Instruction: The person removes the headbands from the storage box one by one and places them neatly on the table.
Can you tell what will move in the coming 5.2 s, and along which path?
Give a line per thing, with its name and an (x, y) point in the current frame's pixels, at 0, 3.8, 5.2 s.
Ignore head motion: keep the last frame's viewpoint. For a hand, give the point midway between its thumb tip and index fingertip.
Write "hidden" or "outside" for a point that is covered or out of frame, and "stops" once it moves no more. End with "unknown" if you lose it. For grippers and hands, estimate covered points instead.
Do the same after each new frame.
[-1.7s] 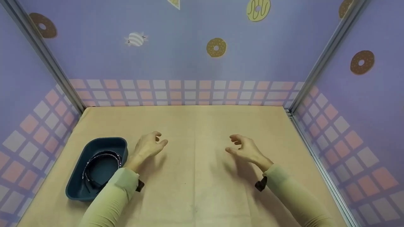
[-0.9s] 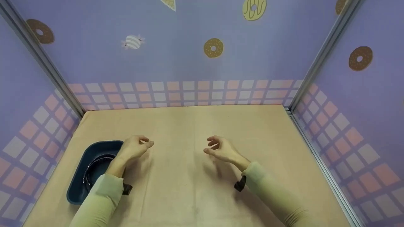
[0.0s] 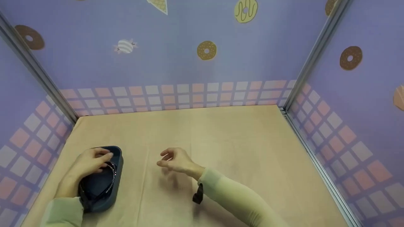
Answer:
dark teal storage box: (101, 181) (108, 175) (137, 169)
left hand: (109, 150) (88, 168) (116, 160)
right hand: (156, 158) (129, 171) (154, 164)

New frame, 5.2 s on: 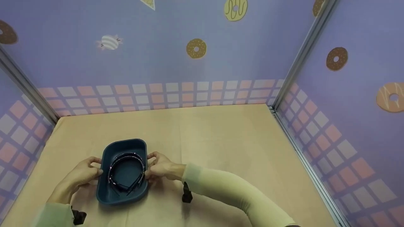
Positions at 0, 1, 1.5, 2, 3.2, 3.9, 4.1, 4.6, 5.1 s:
dark teal storage box: (124, 172) (147, 167) (159, 165) stops
left hand: (101, 163) (126, 158) (138, 157) (142, 155) stops
right hand: (142, 166) (167, 162) (178, 160) (183, 157) (159, 149) (160, 149) (159, 148) (159, 150) (165, 141)

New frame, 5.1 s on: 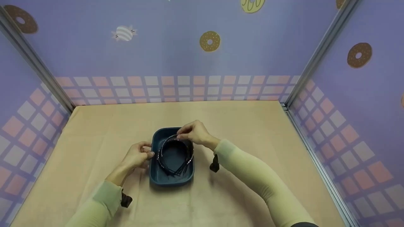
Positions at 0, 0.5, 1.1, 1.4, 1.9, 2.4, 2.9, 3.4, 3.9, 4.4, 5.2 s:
black toothed headband: (176, 153) (191, 145) (205, 138) (208, 138) (207, 139) stops
right hand: (175, 134) (189, 127) (201, 122) (205, 121) (204, 123) (204, 124) (202, 125) (202, 124) (199, 121) (188, 122) (171, 133)

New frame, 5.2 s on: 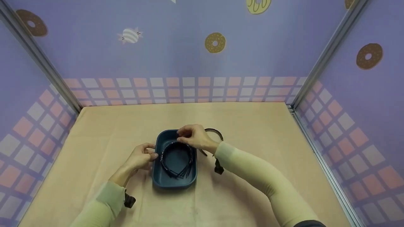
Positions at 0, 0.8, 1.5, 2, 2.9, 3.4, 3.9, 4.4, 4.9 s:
black beaded headband: hidden hidden (176, 159) (176, 159) (176, 155) (187, 146) (205, 140) (218, 141) (226, 139)
right hand: (176, 134) (172, 140) (171, 141) (170, 141) (171, 136) (184, 128) (201, 123) (215, 123) (223, 122)

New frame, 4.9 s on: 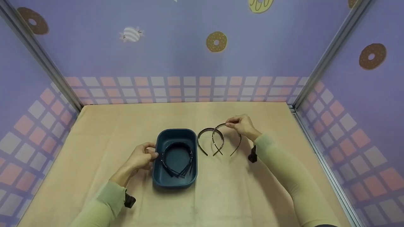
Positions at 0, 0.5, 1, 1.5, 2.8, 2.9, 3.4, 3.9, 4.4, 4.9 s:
black beaded headband: (227, 139) (233, 140) (238, 139) stops
right hand: (223, 121) (229, 123) (234, 122) (234, 126) (234, 124) (234, 123) (228, 118) (216, 118) (203, 123) (190, 131)

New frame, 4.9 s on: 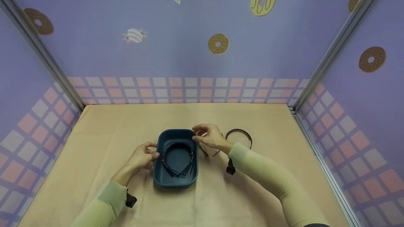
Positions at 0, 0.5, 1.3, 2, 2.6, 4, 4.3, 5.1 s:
thin black comb headband: hidden hidden hidden (178, 157) (178, 156) (180, 148) (186, 143) (207, 132)
right hand: (191, 131) (183, 132) (174, 139) (176, 140) (173, 139) (178, 128) (184, 124) (208, 115)

